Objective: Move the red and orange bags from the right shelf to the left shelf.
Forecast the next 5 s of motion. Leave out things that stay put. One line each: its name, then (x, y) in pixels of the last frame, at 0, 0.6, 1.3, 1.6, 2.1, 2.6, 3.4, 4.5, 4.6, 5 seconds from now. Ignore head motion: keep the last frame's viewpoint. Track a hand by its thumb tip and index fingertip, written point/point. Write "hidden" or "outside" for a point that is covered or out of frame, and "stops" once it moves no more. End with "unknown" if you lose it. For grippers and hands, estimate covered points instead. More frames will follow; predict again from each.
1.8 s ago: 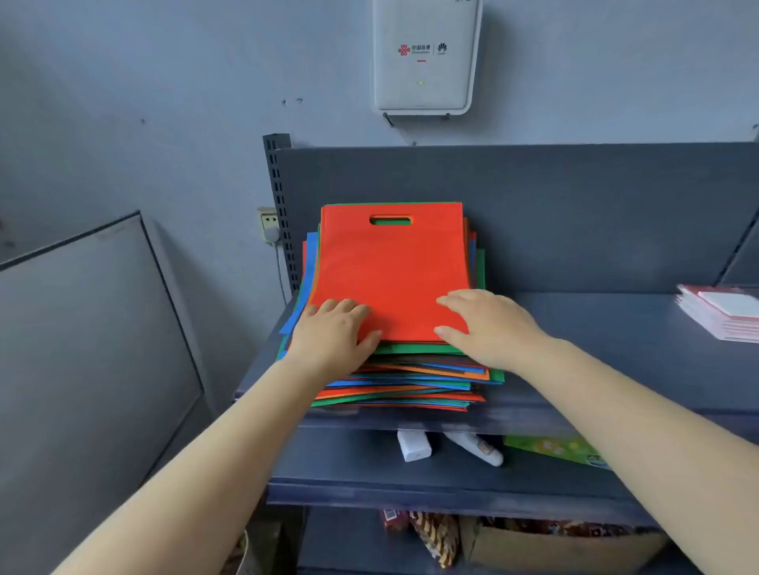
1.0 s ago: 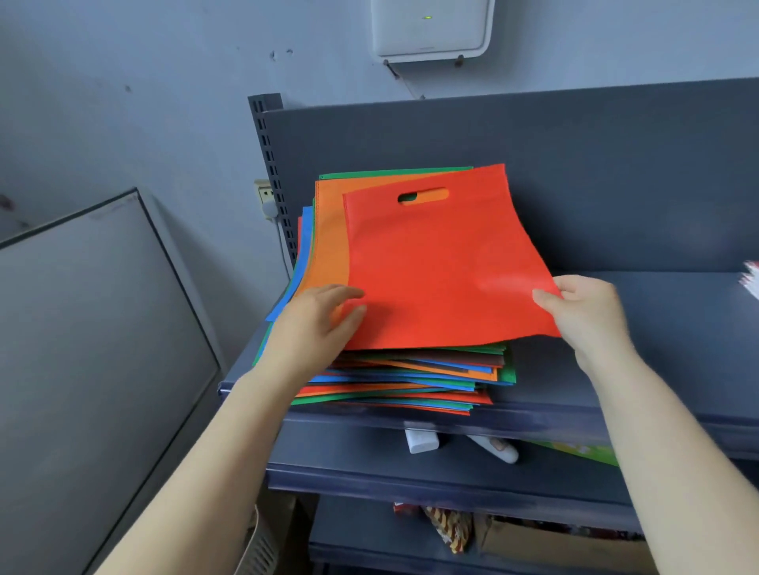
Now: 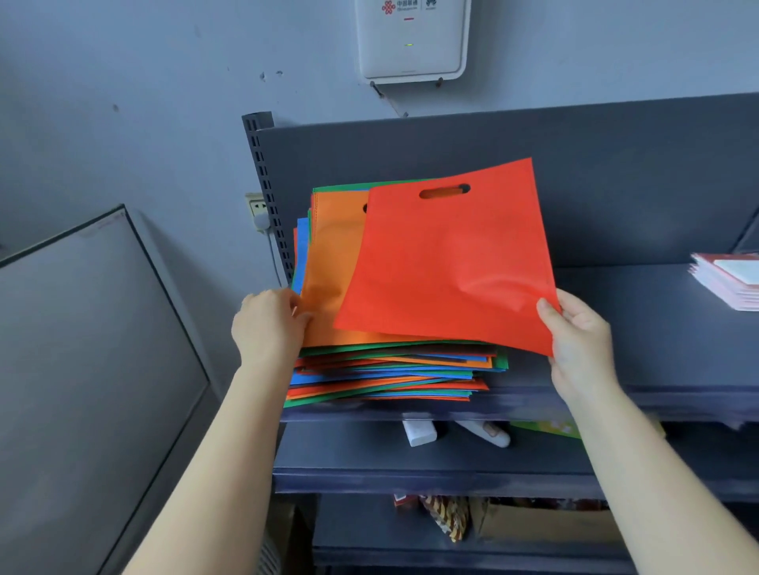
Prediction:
red tote bag: (451, 261) (437, 269) hidden hidden hidden hidden hidden hidden hidden hidden
orange tote bag: (342, 263) (248, 269) hidden hidden hidden hidden hidden hidden hidden hidden
left hand: (301, 306)/(296, 301) (143, 385)/(150, 372) unknown
right hand: (534, 299)/(533, 280) (561, 346)/(553, 323) unknown

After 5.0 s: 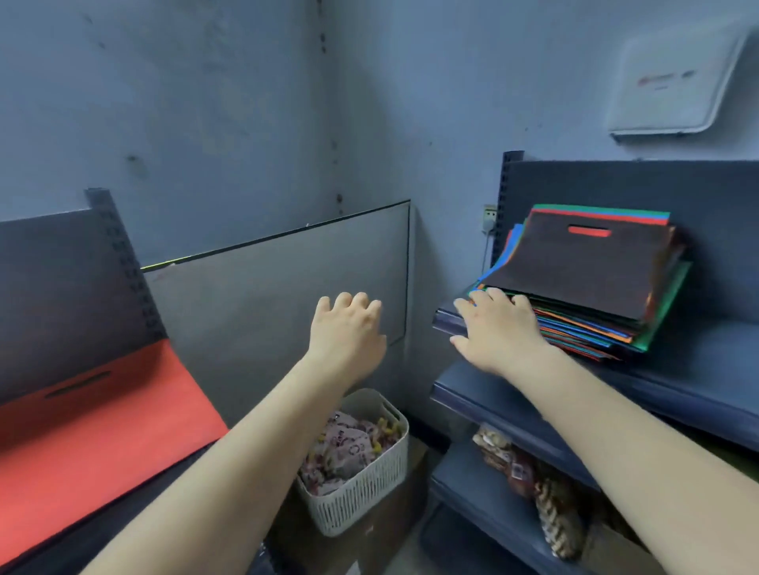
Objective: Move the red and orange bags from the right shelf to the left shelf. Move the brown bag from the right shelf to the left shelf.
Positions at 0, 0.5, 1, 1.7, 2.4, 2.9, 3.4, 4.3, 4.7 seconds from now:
brown tote bag: (584, 263) (584, 263) (581, 265) (630, 251) (600, 246) (433, 247) (211, 295) (139, 418) (40, 417)
red tote bag: hidden hidden (517, 246) (536, 252) (498, 232) (322, 216) (85, 351) (86, 466) (86, 466)
left hand: (385, 325)/(376, 304) (534, 291)/(526, 277) (563, 288)/(558, 288) (520, 277)/(500, 283) (474, 251)/(474, 250) (283, 273)/(281, 273) outside outside outside
right hand: (445, 328)/(455, 298) (583, 298)/(598, 281) (626, 299)/(663, 312) (717, 290)/(726, 282) (695, 292)/(704, 280) (525, 304)/(527, 289) (298, 310)/(289, 299) (220, 380)/(209, 369) (129, 395)/(123, 380)

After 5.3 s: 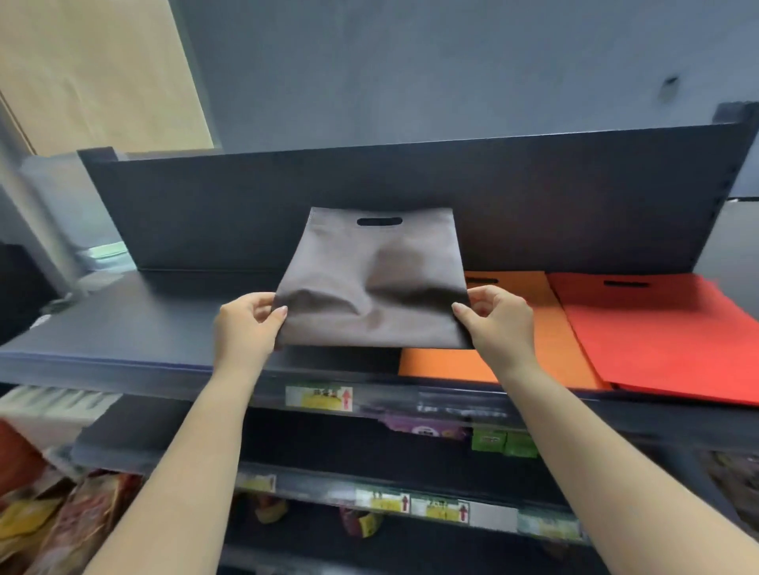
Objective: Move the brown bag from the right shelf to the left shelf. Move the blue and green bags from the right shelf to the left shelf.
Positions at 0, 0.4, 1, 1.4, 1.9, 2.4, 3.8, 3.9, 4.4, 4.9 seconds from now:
brown tote bag: (376, 281) (348, 323) (346, 326) (402, 335) stops
left hand: (280, 307)/(277, 296) (250, 324)/(249, 317) (253, 338)/(249, 327) (374, 279)/(372, 258) outside outside unknown
right hand: (454, 302)/(457, 298) (384, 329)/(401, 313) (377, 339)/(391, 332) (456, 295)/(472, 282) outside unknown

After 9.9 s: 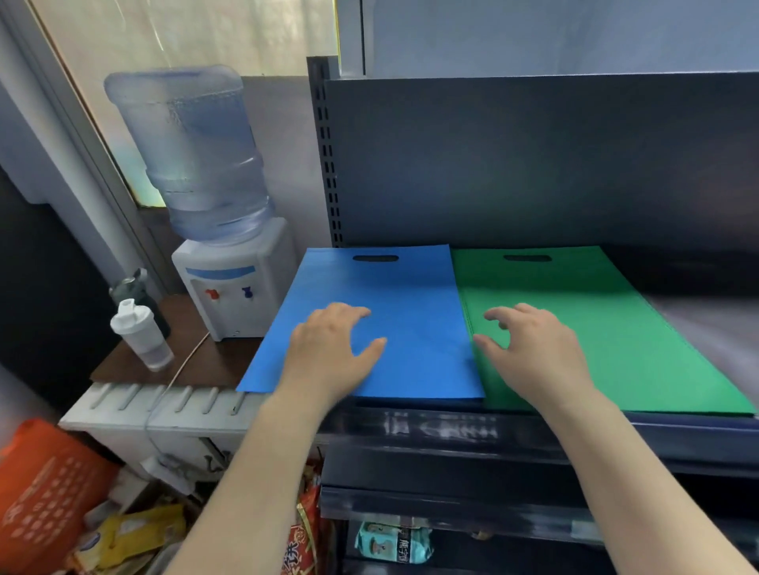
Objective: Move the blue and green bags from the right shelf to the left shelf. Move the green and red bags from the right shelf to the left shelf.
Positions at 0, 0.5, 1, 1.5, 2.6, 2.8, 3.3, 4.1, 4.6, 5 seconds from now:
blue tote bag: (370, 320) (368, 327) (333, 283) stops
green tote bag: (575, 326) (573, 322) (547, 298) stops
left hand: (381, 330)/(367, 299) (434, 348)/(420, 320) (635, 326)/(609, 279) outside unknown
right hand: (473, 324)/(484, 304) (479, 335)/(490, 315) (687, 348)/(690, 318) outside unknown

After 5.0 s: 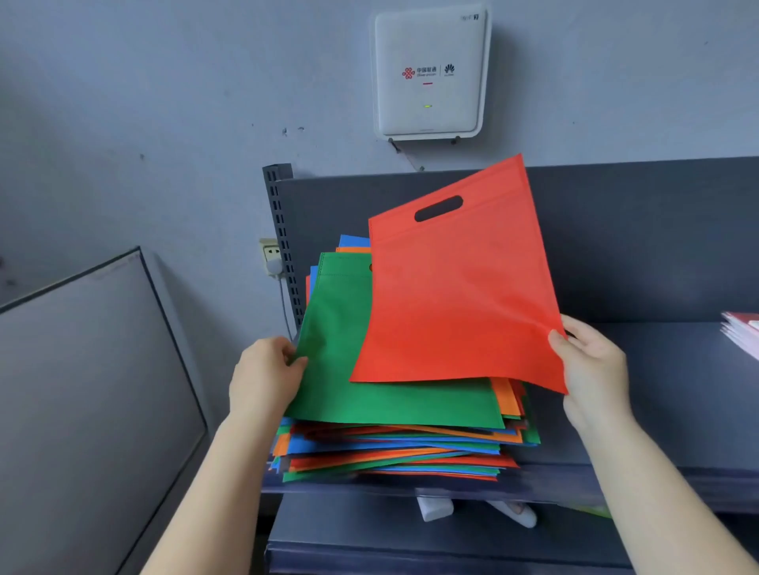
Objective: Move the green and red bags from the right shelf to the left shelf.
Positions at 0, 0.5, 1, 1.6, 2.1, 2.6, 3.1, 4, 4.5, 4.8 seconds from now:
red tote bag: (457, 285) (459, 316) (278, 535) hidden hidden hidden hidden hidden hidden hidden
green tote bag: (344, 350) (297, 354) hidden hidden hidden hidden hidden hidden hidden hidden
left hand: (300, 358)/(293, 362) (212, 395)/(223, 376) unknown
right hand: (550, 332)/(548, 307) (564, 381)/(556, 349) outside unknown

